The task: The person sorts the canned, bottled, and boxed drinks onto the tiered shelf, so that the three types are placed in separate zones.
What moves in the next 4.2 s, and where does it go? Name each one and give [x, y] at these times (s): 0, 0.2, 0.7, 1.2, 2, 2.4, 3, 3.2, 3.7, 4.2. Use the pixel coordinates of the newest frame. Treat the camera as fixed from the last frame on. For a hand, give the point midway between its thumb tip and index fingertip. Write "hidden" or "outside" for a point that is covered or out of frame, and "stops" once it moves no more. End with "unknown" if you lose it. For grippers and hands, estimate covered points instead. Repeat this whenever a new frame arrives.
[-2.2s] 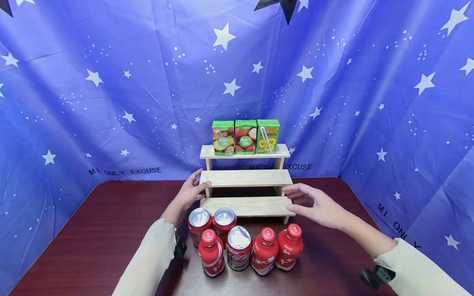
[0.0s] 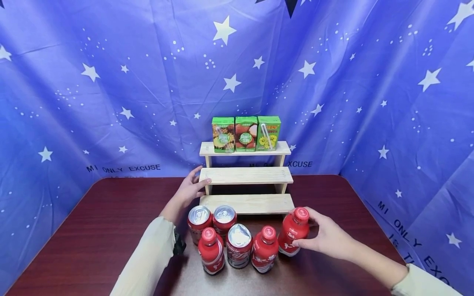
red drink bottle: [293, 232] [293, 228] [291, 217] [282, 202] [265, 182] [256, 173] [244, 167] [240, 165] [233, 162] [225, 158]
right hand: [294, 230] [295, 225] [293, 214] [284, 200] [266, 178] [256, 169] [244, 161] [241, 159] [233, 156] [225, 151]

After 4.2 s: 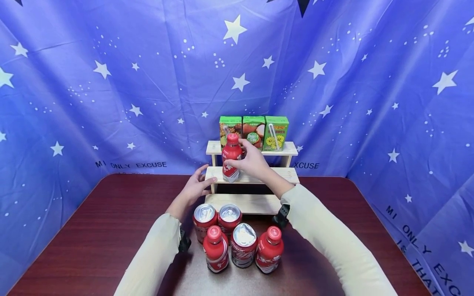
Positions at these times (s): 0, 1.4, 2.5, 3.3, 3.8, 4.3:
right hand: [232, 151] [245, 158] [269, 205] [275, 243] [271, 249] [268, 247]

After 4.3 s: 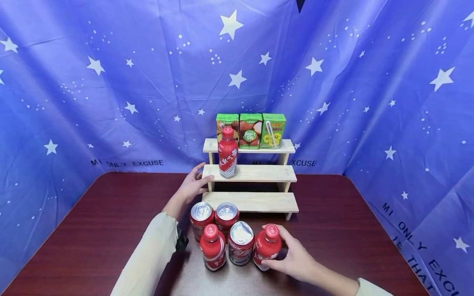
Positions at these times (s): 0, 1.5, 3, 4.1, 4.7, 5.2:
red drink bottle: [267, 247] [280, 200] [264, 161] [254, 154] stops
right hand: [265, 246] [281, 197] [266, 155] [256, 147] stops

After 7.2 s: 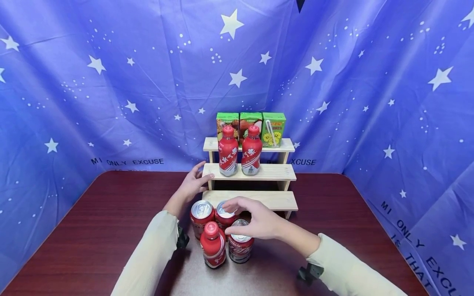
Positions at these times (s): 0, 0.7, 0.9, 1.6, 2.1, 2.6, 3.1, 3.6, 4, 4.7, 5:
red drink bottle: [213, 245] [213, 245] [213, 245] [213, 245] [212, 247] [211, 249] [218, 246] [232, 242] [245, 237] [265, 226] [271, 217]
right hand: [227, 220] [210, 237] [210, 239] [212, 246] [212, 246] [211, 247] [217, 239] [232, 234] [247, 228] [266, 218] [274, 210]

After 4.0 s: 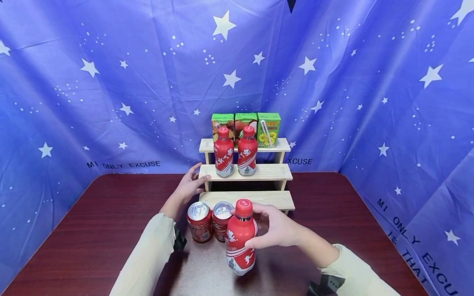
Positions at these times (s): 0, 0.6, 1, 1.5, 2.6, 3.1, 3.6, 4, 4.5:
red drink bottle: [241, 238] [261, 227] [267, 217] [275, 199] [282, 166] [280, 158] [277, 154] [273, 153] [270, 150]
right hand: [242, 229] [262, 217] [269, 210] [279, 192] [286, 157] [285, 150] [280, 146] [277, 143] [273, 141]

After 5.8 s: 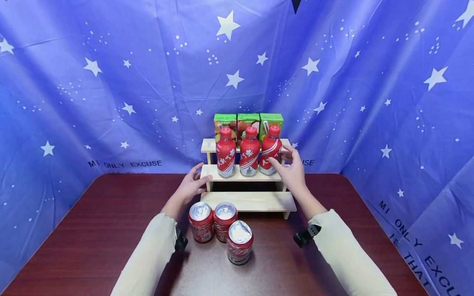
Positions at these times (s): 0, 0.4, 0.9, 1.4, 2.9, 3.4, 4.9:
red drink can: [240, 243] [240, 243] [240, 243] [240, 243] [239, 242] [240, 242] [256, 223]
right hand: [281, 152] [279, 163] [274, 182] [263, 209] [239, 237] [239, 237] [257, 217]

